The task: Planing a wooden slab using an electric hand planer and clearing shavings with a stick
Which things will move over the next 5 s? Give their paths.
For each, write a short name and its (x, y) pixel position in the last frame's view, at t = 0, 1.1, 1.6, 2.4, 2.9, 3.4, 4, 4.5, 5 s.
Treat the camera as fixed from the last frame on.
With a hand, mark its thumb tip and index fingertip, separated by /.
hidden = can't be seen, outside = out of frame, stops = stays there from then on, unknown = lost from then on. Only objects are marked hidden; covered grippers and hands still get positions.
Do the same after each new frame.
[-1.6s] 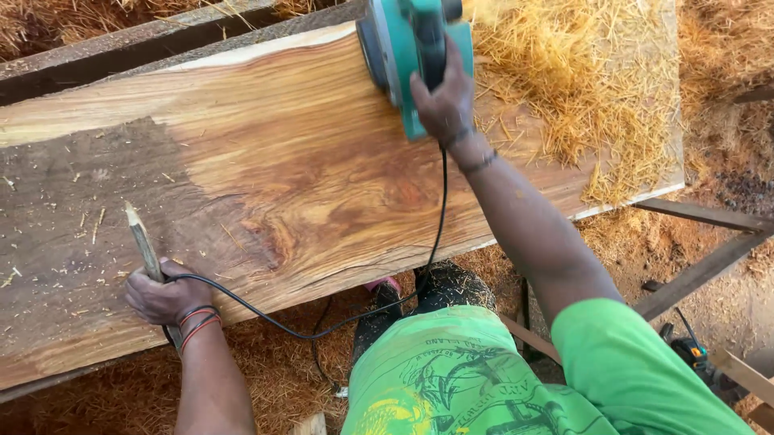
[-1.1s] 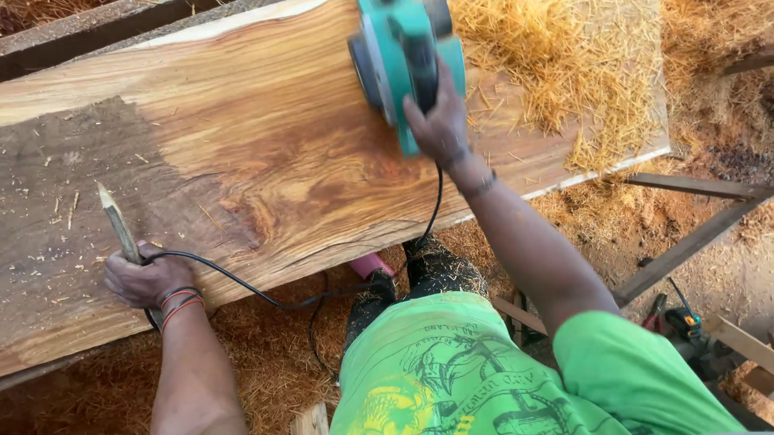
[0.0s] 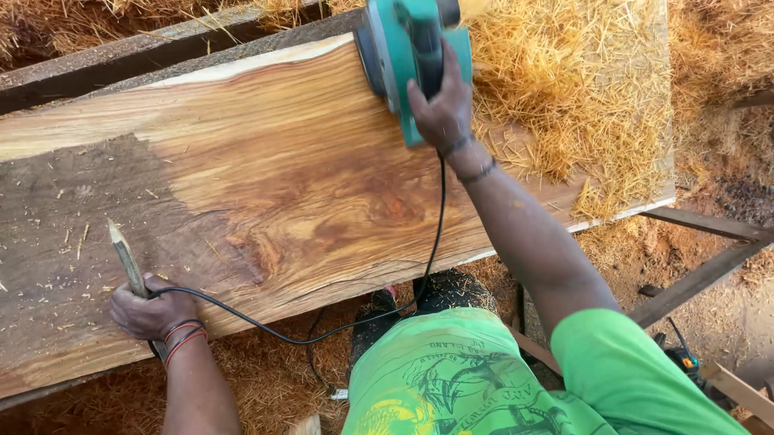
teal electric hand planer: (414, 51) (474, 257) (430, 66) (484, 245) (470, 182) (415, 64) (500, 253) (486, 144) (436, 55)
pointed wooden stick: (134, 279) (146, 273) (199, 264) (198, 252) (199, 257) (200, 263) (199, 253) (199, 259) (198, 259)
black power cord: (284, 337) (273, 326) (315, 323) (301, 305) (304, 310) (332, 314) (304, 302) (303, 303) (336, 313)
left hand: (147, 279)/(137, 290) (151, 273)/(146, 285) (201, 249)/(192, 255) (202, 248)/(184, 248) (203, 243)/(191, 249) stops
right hand: (412, 82)/(440, 37) (475, 300)/(500, 267) (424, 96)/(454, 52) (483, 299)/(513, 267) (469, 228)/(498, 193) (422, 67)/(447, 35) (500, 304)/(529, 276) (485, 187)/(516, 152) (445, 40)/(464, 21)

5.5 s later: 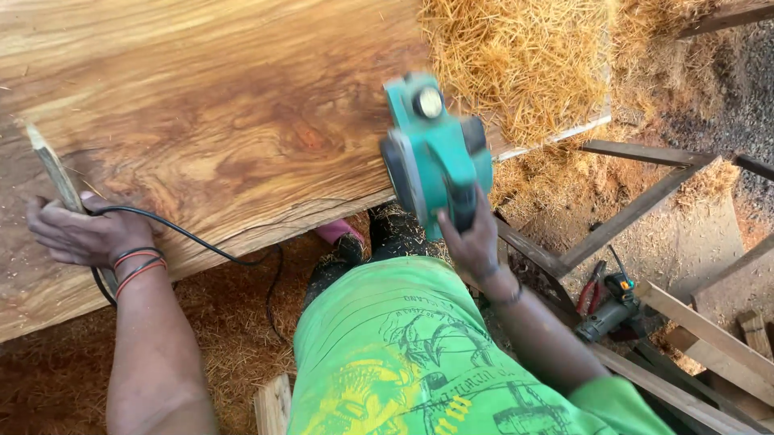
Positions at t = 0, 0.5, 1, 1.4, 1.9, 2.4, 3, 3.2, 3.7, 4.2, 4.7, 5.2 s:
teal electric hand planer: (437, 157) (422, 91) outside (435, 90) (460, 144) outside (394, 103) (404, 196) (325, 10) outside (372, 212) (290, 32)
pointed wooden stick: (74, 203) (78, 211) (78, 209) (73, 205) (75, 201) (74, 212) (75, 209) (76, 209) (80, 213) (83, 216) (78, 204) (77, 210)
black power cord: (230, 257) (231, 263) (271, 270) (224, 255) (230, 251) (264, 276) (214, 254) (218, 262) (216, 260) (249, 270) (209, 259) (196, 253)
left hand: (76, 195)/(52, 199) (78, 194)/(69, 204) (79, 197)/(70, 208) (75, 197)/(49, 201) (78, 192)/(58, 200) (69, 198)/(68, 208) (73, 199)/(66, 207) (73, 199)/(66, 205) (77, 191)/(65, 201) (81, 195)/(68, 204) (88, 189)/(67, 197) (74, 183)/(64, 194)
right hand: (439, 213)/(463, 183) (424, 144)/(455, 104) (388, 14)/outside (440, 146)/(471, 105) (468, 199)/(498, 167) outside (400, 163)/(415, 135) (409, 250)/(423, 226) (338, 63)/(364, 14) outside (380, 267)/(402, 230) (301, 95)/(327, 46)

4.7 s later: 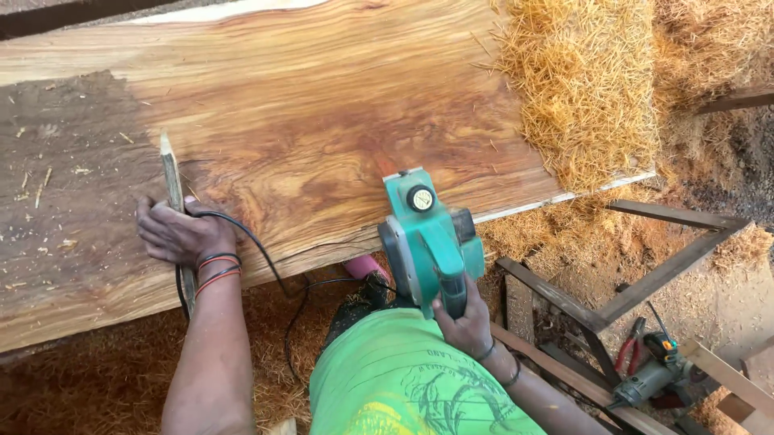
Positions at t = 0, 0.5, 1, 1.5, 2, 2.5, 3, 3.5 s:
teal electric hand planer: (429, 245) (384, 83) outside (397, 222) (364, 138) (312, 10) (364, 218) (337, 146)
pointed wooden stick: (177, 213) (178, 217) (173, 210) (152, 184) (119, 201) (114, 201) (119, 196) (119, 195)
black power cord: (276, 275) (271, 268) (298, 281) (241, 259) (217, 261) (242, 292) (210, 263) (210, 258)
left hand: (187, 200)/(169, 205) (183, 192)/(169, 202) (179, 193)/(168, 204) (160, 188)/(142, 188) (133, 178)/(120, 175) (125, 183)/(118, 176) (138, 182)/(121, 173) (139, 180)/(125, 173)
right hand: (434, 299)/(456, 265) (386, 134)/(413, 96) outside (395, 277)/(421, 240) (362, 191)/(389, 152) outside/(330, 2) (363, 277)/(392, 240) (337, 197)/(367, 155)

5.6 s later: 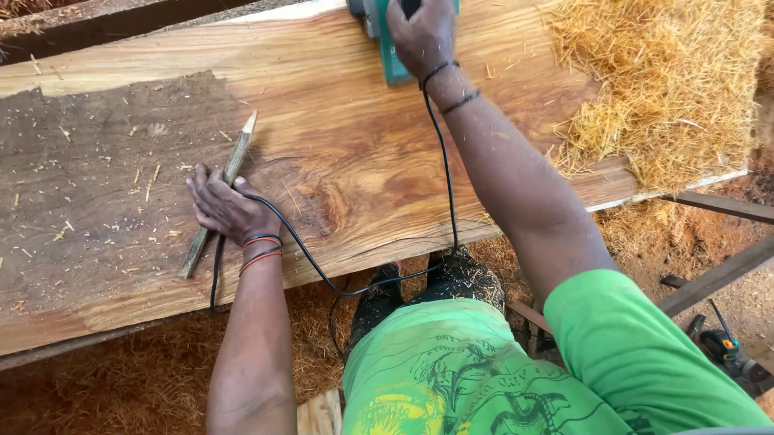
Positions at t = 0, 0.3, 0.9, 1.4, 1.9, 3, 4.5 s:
teal electric hand planer: (393, 24) (446, 137) (468, 149) outside (478, 232) (450, 4) hidden
black power cord: (327, 283) (302, 254) (301, 254) (335, 278) (307, 255) (332, 279) (334, 286)
right hand: (395, 9)/(416, 13) (445, 187)/(477, 146) (464, 201)/(496, 162) (430, 4)/outside (471, 281)/(501, 248) (442, 46)/outside unknown

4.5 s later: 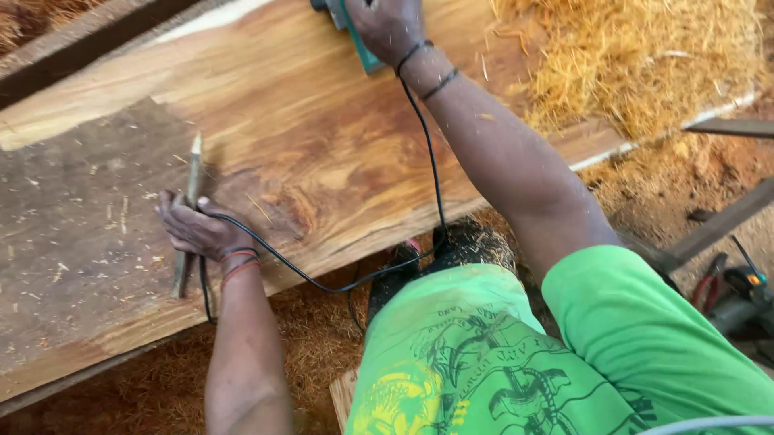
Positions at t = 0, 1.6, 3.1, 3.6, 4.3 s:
teal electric hand planer: hidden hidden outside (502, 209) (445, 1)
black power cord: (321, 286) (325, 285) (323, 270) (297, 264) (301, 263)

